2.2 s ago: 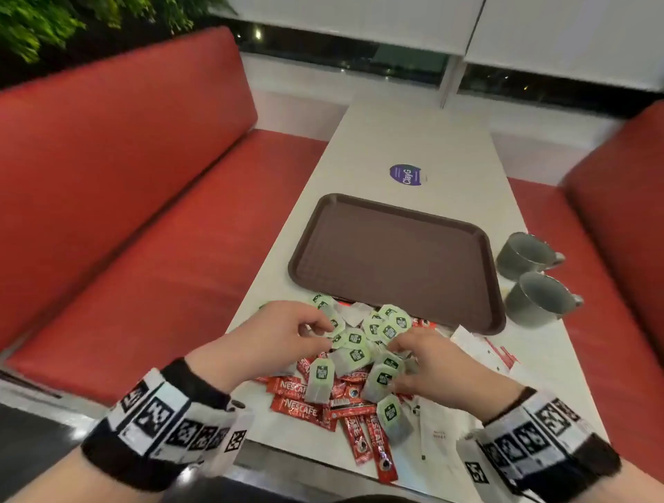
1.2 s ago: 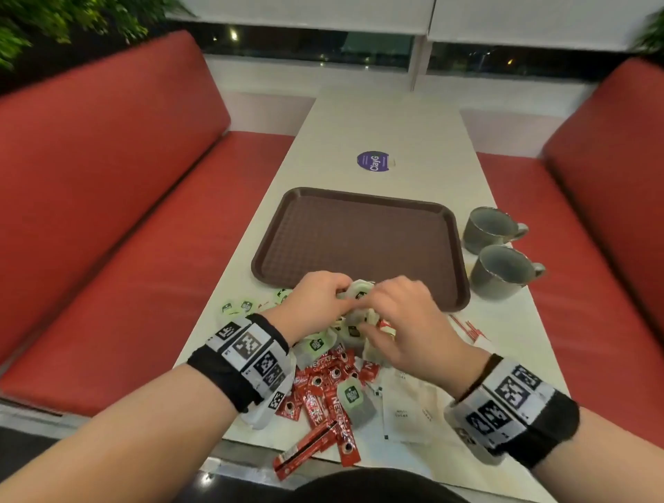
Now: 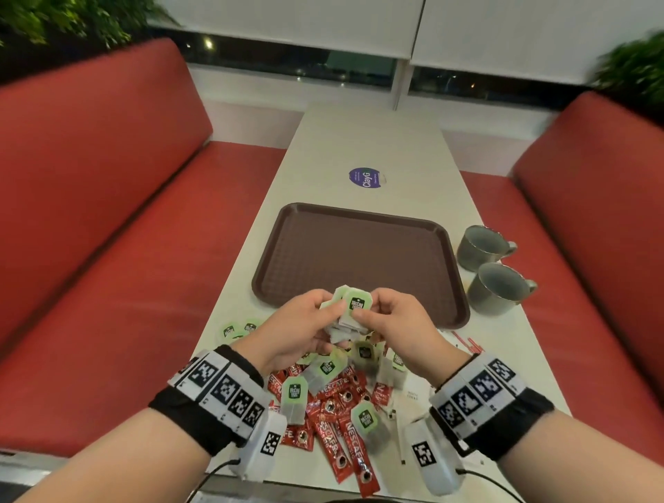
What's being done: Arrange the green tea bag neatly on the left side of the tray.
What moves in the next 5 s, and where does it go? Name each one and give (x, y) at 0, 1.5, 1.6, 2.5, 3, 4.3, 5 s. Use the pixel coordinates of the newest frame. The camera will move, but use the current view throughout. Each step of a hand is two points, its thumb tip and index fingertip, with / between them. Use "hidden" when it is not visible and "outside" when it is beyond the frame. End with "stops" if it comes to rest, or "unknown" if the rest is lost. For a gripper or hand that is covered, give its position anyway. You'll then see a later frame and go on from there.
green tea bag: (356, 309) (363, 251) (345, 226) (295, 204) (278, 178) hidden hidden
green tea bag: hidden (298, 299) (282, 292) (228, 260) (243, 225) (294, 211) (279, 193)
green tea bag: (338, 298) hidden hidden (213, 265) (225, 224) (211, 255) (239, 241)
left hand: (348, 302)/(349, 309) (290, 300)/(301, 299) (277, 294)/(287, 291) (230, 278)/(236, 268) (238, 231)/(243, 224) (212, 253)/(220, 250) (241, 249)/(248, 237)
right hand: (351, 312)/(360, 319) (367, 259)/(375, 262) (351, 235)/(357, 236) (309, 203)/(309, 202) (249, 216)/(256, 221) (302, 211)/(305, 210) (251, 236)/(249, 234)

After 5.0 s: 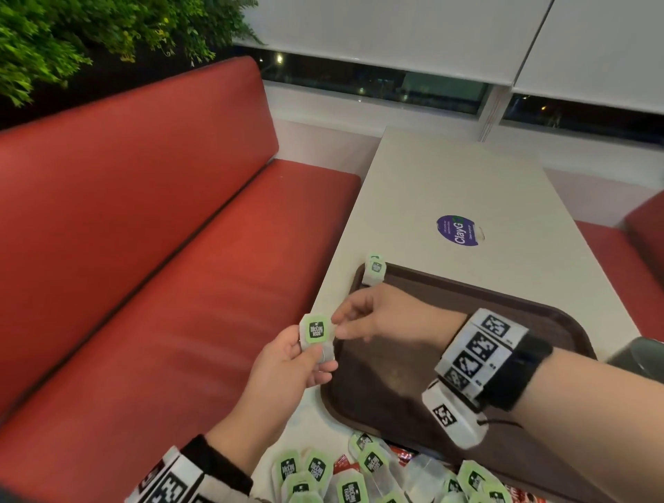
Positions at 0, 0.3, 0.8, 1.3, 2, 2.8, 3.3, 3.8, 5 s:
green tea bag: (316, 337) (338, 324) (368, 278) (376, 280) (376, 280) (376, 280) (376, 280) (376, 280) hidden
green tea bag: hidden hidden hidden hidden hidden hidden hidden outside (366, 292)
green tea bag: hidden hidden hidden hidden outside outside outside outside (305, 374)
left hand: (317, 346)/(328, 331) (333, 340)/(334, 325) (298, 362)/(297, 357) (282, 378)/(283, 372) outside outside (517, 486)/outside outside/(463, 475) (308, 380)/(311, 360)
right hand: (333, 332)/(330, 326) (345, 320)/(350, 323) (378, 278)/(378, 278) (398, 270)/(398, 274) outside outside outside outside (369, 284)/(371, 279)

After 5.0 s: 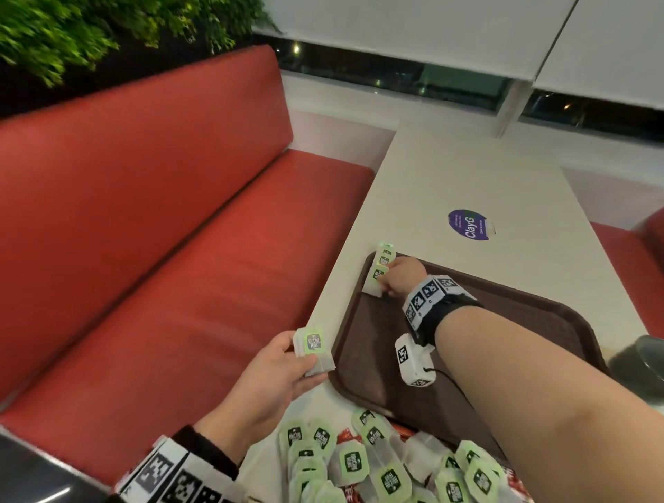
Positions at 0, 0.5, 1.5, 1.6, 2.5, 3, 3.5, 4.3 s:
green tea bag: (315, 348) (327, 338) (377, 280) (375, 281) (380, 280) (380, 280) hidden hidden
green tea bag: hidden hidden (320, 344) (314, 344) (325, 343) (345, 323) (373, 289) (375, 291)
left hand: (317, 356)/(321, 337) (327, 346)/(328, 327) (321, 346)/(333, 334) (315, 346)/(326, 334) (324, 345)/(336, 334) (343, 332)/(341, 314) (310, 344)/(305, 332) (329, 353)/(326, 341)
right hand: (380, 271)/(381, 267) (389, 268)/(396, 260) (377, 285)/(382, 284) (376, 284)/(380, 283) (401, 279)/(398, 271) (356, 325)/(359, 326) (384, 295)/(383, 295) (421, 309)/(421, 310)

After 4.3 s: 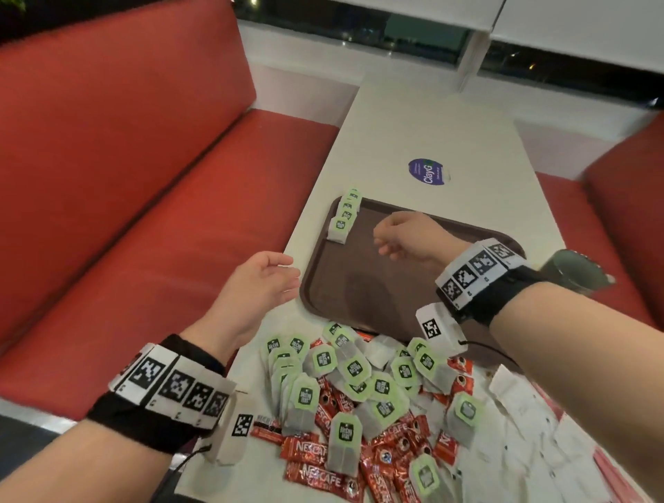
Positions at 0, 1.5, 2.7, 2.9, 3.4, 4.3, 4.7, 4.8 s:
green tea bag: (463, 418) (483, 416) (333, 239) (336, 236) (333, 236) hidden hidden hidden
green tea bag: hidden (455, 377) (257, 284) (257, 282) (277, 270) (331, 243) (332, 237) (332, 237)
left hand: (297, 270)/(294, 261) (437, 357)/(441, 363) (255, 288)/(267, 276) (257, 287)/(268, 273) (276, 273)/(276, 253) (258, 296)/(255, 277) (243, 303)/(241, 288) (243, 305)/(241, 289)
right hand: (376, 233)/(376, 234) (469, 406)/(492, 409) (339, 234)/(340, 231) (336, 231)/(343, 231) (334, 223)/(329, 217) (333, 251)/(337, 249) (336, 246)/(339, 245) (339, 243)/(338, 244)

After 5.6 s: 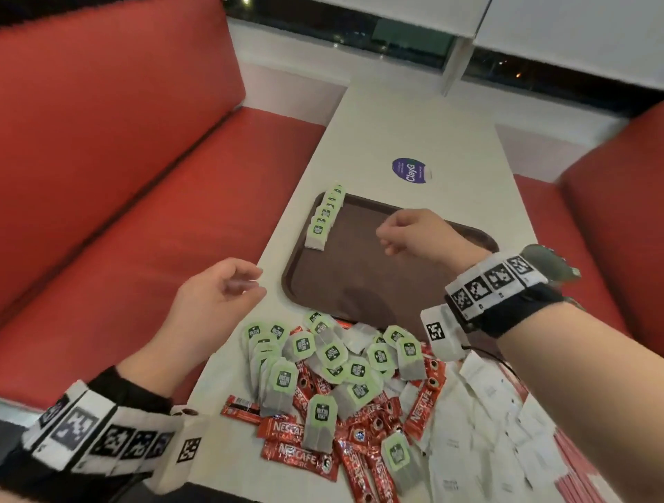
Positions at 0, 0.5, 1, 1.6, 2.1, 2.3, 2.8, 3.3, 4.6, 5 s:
green tea bag: (410, 358) (413, 356) (414, 356) (408, 338) (364, 287) (334, 255) (310, 242) (308, 241) hidden hidden
green tea bag: (395, 337) (395, 337) (396, 336) (384, 324) (321, 283) (295, 278) (262, 276) (258, 275) (307, 254) (309, 252)
left hand: (264, 289)/(265, 276) (399, 329)/(397, 314) (391, 338)/(396, 327) (402, 303)/(404, 308) (323, 296)/(327, 282) (295, 287)/(296, 280) (264, 285)/(260, 274) (261, 285)/(257, 275) (233, 296)/(228, 282) (238, 303)/(228, 287)
right hand: (378, 230)/(381, 236) (404, 347)/(419, 337) (406, 353)/(417, 345) (395, 333)/(407, 333) (360, 286)/(369, 288) (339, 258)/(341, 256) (321, 240)/(322, 238) (312, 224)/(319, 228) (309, 251)/(318, 245) (310, 236)/(321, 236)

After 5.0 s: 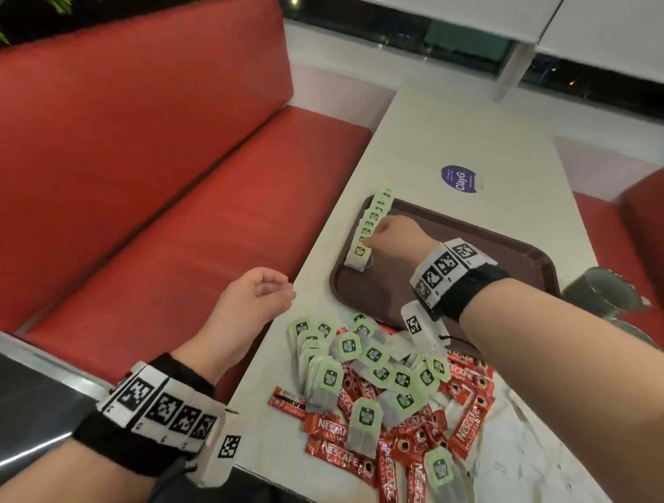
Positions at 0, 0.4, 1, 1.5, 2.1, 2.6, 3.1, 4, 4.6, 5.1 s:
green tea bag: (443, 475) (443, 475) (443, 474) (446, 466) (450, 469) (471, 413) (371, 268) (356, 256) hidden hidden
green tea bag: hidden hidden hidden hidden (382, 386) (359, 349) (299, 335) (312, 300) (352, 269) (353, 264)
green tea bag: (364, 425) (364, 425) (361, 423) (363, 424) (338, 404) (317, 388) stops
left hand: (296, 299)/(288, 282) (346, 349)/(347, 339) (377, 424)/(383, 384) (376, 415)/(391, 388) (387, 377)/(390, 380) (350, 334)/(355, 339) (291, 326)/(293, 319) (314, 304)/(316, 299) (308, 313)/(308, 303) (282, 316)/(281, 307)
right hand: (364, 239)/(374, 241) (452, 365)/(456, 357) (437, 482)/(448, 450) (449, 467)/(445, 436) (463, 447)/(446, 437) (477, 416)/(488, 426) (376, 273)/(379, 270) (314, 311)/(320, 299) (351, 276)/(355, 273) (352, 272)/(360, 262)

